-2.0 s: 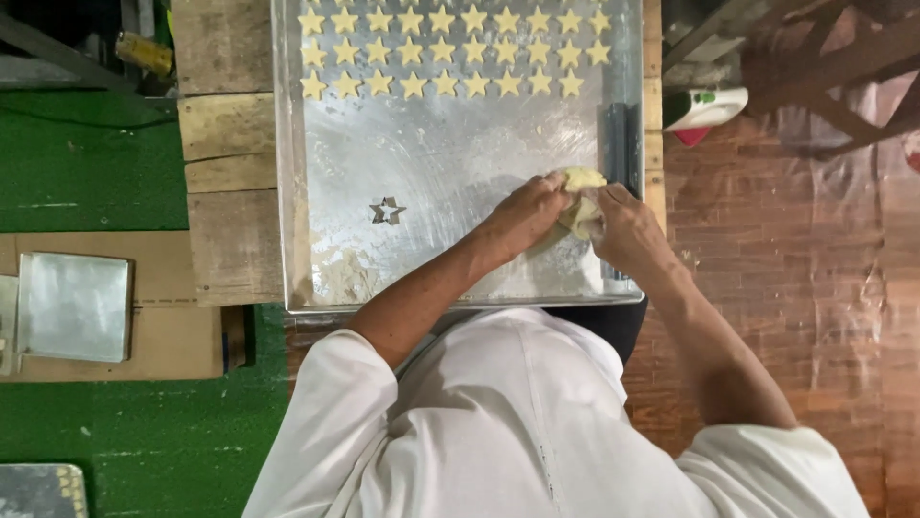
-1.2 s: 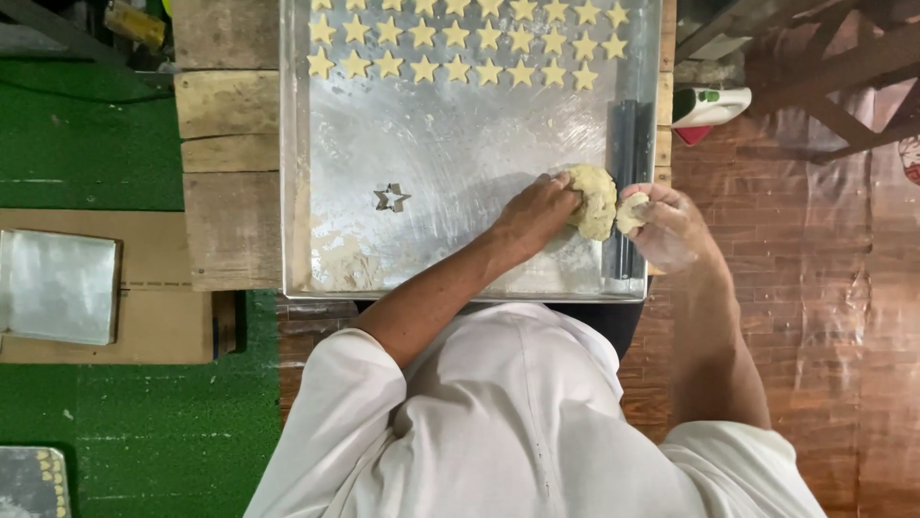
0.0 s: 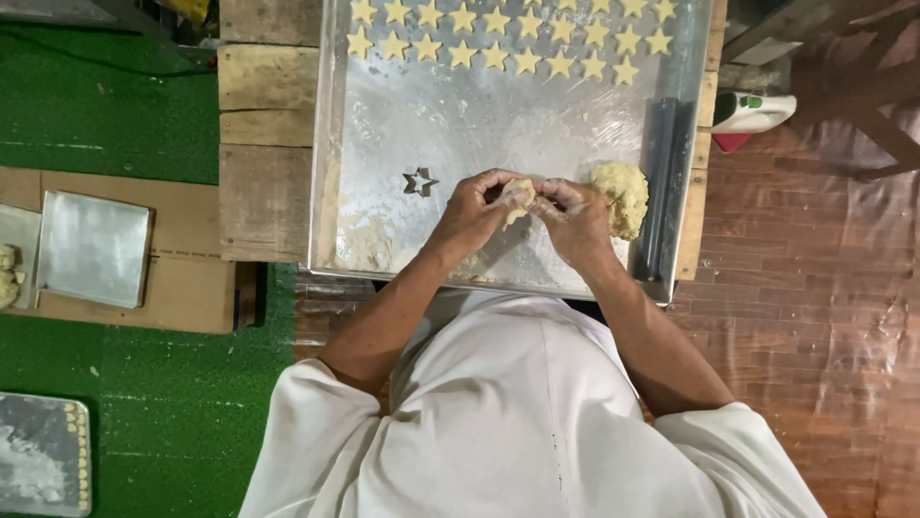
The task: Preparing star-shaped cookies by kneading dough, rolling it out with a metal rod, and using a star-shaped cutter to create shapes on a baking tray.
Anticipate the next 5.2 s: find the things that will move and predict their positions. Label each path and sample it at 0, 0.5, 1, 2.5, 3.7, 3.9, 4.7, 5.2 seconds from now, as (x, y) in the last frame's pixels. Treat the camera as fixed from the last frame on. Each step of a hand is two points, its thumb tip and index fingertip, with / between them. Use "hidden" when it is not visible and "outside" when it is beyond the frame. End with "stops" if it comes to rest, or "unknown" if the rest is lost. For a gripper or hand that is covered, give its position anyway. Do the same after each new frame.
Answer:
small piece of dough: (517, 197) (499, 196) (526, 198) (529, 188) (518, 197) (523, 188) (534, 187) (538, 184)
left hand: (526, 195)/(528, 181) (497, 194)/(495, 177) (531, 217)/(528, 182) (517, 193)/(525, 181) (504, 183)/(516, 179) (507, 173)/(514, 166) (525, 195)/(524, 164) (519, 189)/(524, 181)
right hand: (524, 200)/(528, 186) (534, 227)/(531, 217) (525, 209)/(535, 178) (522, 197)/(535, 160) (516, 201)/(528, 176) (524, 192)/(537, 166) (537, 174)/(543, 165) (532, 197)/(546, 158)

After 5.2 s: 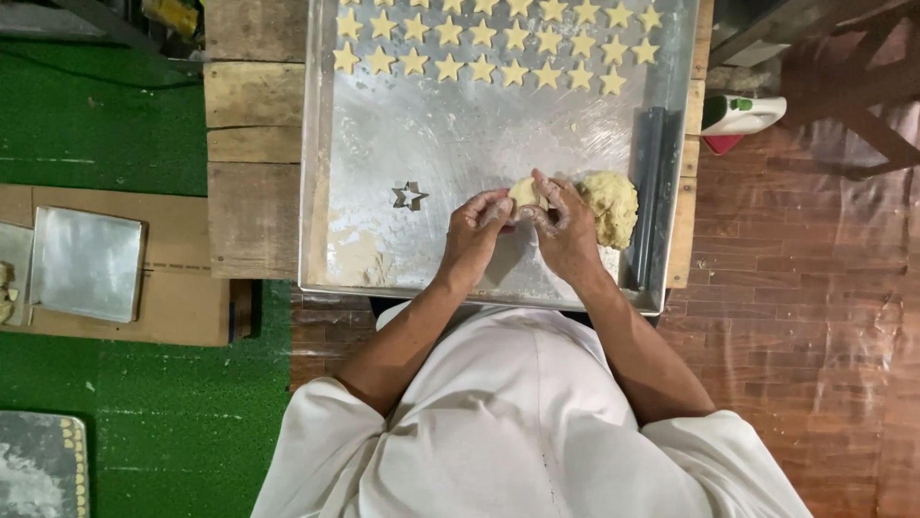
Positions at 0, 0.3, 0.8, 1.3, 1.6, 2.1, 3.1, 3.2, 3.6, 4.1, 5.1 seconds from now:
right hand: (522, 209)/(535, 170) (523, 209)/(536, 190) (532, 205)/(532, 182) (548, 184)/(528, 189) (521, 210)/(527, 188) (535, 185)/(521, 215) (521, 197)/(528, 204) (532, 192)/(543, 173) (518, 220)/(519, 176) (523, 210)/(533, 194) (521, 186)/(523, 178)

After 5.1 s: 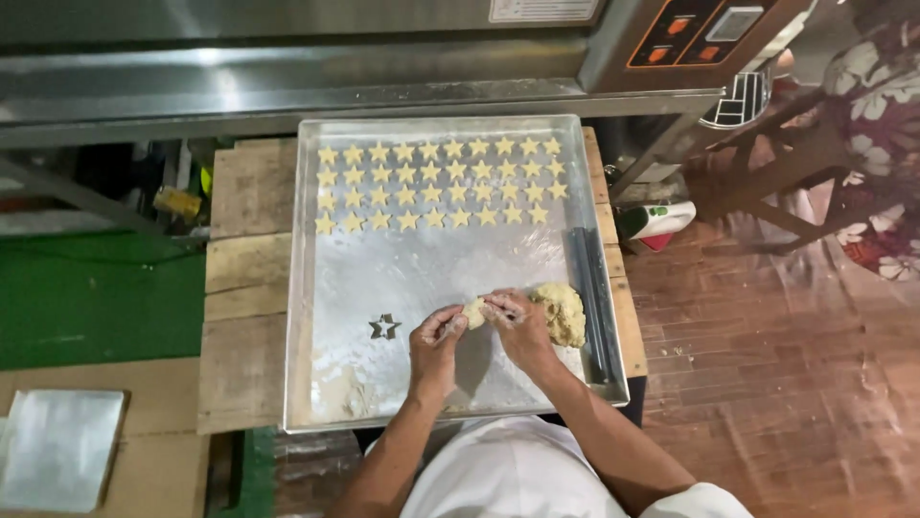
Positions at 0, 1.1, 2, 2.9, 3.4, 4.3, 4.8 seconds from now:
left hand: (465, 317)/(463, 306) (476, 320)/(474, 305) (470, 312)/(476, 306) (470, 302)/(463, 293) (467, 319)/(477, 320) (461, 318)/(476, 320) (479, 326)/(457, 303)
right hand: (480, 308)/(481, 300) (482, 321)/(485, 310) (493, 308)/(496, 303) (491, 313)/(492, 292) (490, 307)/(478, 327) (475, 334)/(480, 301) (471, 321)/(482, 303)

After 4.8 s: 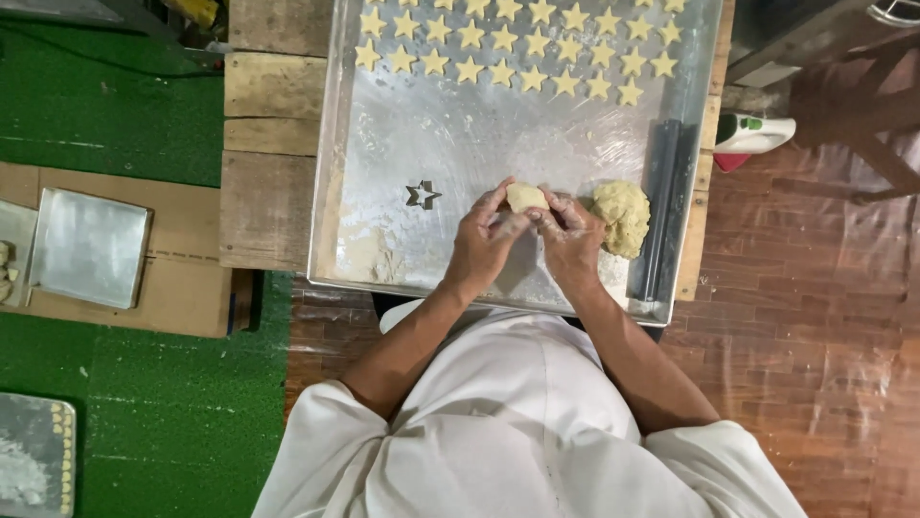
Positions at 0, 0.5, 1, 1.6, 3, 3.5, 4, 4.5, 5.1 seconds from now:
small piece of dough: (526, 199) (526, 227) (522, 200) (515, 212) (503, 195) (520, 194) (500, 200) (492, 191) (492, 191)
dark metal rolling rod: (660, 209) (660, 209) (660, 209) (660, 209) (660, 209) (665, 200) (661, 216) (565, 209) (492, 198)
star-shaped metal cookie cutter: (423, 194) (423, 194) (423, 194) (423, 194) (411, 176) (389, 160) stops
left hand: (538, 215)/(514, 184) (518, 197)/(528, 228) (513, 212)/(513, 205) (514, 216)/(509, 200) (438, 201)/(438, 188) (511, 208)/(527, 184) (513, 223)/(506, 180) (467, 163)/(470, 127) (462, 183)/(441, 191)
right hand: (525, 208)/(542, 191) (524, 241)/(525, 202) (540, 207)/(536, 224) (520, 219)/(523, 205) (522, 193)/(521, 179) (647, 254)/(670, 230) (643, 278)/(651, 219) (579, 229)/(602, 195) (510, 203)/(509, 162)

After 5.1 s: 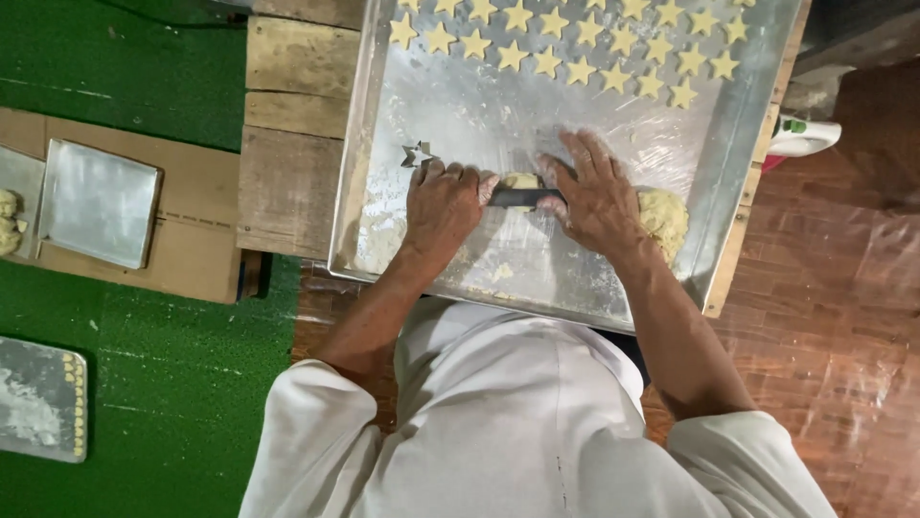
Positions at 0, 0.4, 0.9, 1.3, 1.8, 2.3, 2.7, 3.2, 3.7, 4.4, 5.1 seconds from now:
small piece of dough: (520, 191) (520, 191) (520, 191) (520, 191) (520, 191) (520, 191) (520, 191) (520, 191) (520, 191) (520, 191) (530, 164)
dark metal rolling rod: (523, 197) (525, 178) (527, 176) (524, 194) (526, 202) (530, 166) (531, 193) (531, 194) (530, 189) (550, 150) (680, 131)
left hand: (493, 179)/(469, 185) (491, 154)/(492, 120) (491, 148)/(495, 107) (496, 177)/(489, 142) (498, 188)/(492, 151) (501, 122)/(504, 79) (504, 180)/(504, 136) (506, 175)/(510, 129) (506, 175)/(502, 132) (525, 240)/(531, 206) (513, 176)/(513, 156)
right hand: (542, 203)/(544, 159) (554, 149)/(562, 98) (562, 143)/(577, 93) (558, 166)/(570, 118) (561, 175)/(569, 128) (566, 113)/(586, 61) (557, 158)/(580, 109) (561, 151)/(575, 99) (551, 154)/(569, 108) (564, 167)/(565, 136) (655, 164)/(645, 165)

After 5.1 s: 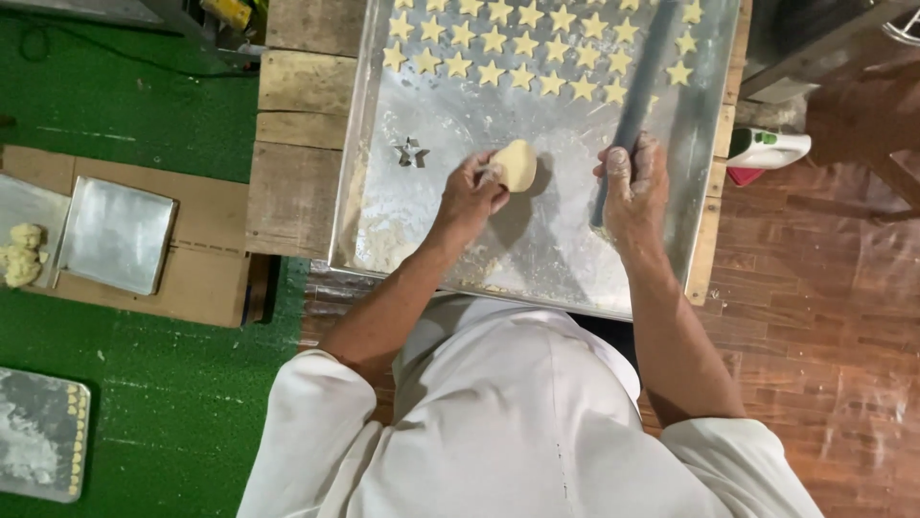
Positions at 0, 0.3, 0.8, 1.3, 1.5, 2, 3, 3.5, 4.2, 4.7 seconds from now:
dark metal rolling rod: (635, 112) (522, 168) (511, 179) (505, 168) (513, 184) (499, 154) (513, 188) (510, 180) (503, 165) (510, 180)
left hand: (495, 169)/(495, 154) (450, 161)/(450, 136) (483, 192)/(465, 154) (470, 162)/(461, 126) (484, 196)/(471, 157) (462, 135)/(454, 89) (489, 200)/(474, 163) (484, 170)/(464, 132) (476, 144)/(463, 101) (485, 182)/(472, 145)
right hand: (618, 145)/(612, 150) (548, 186)/(551, 167) (526, 159)/(528, 120) (517, 133)/(521, 92) (533, 169)/(535, 130) (506, 102)/(509, 58) (528, 166)/(529, 128) (521, 149)/(524, 109) (510, 112)/(522, 67) (515, 139)/(519, 95)

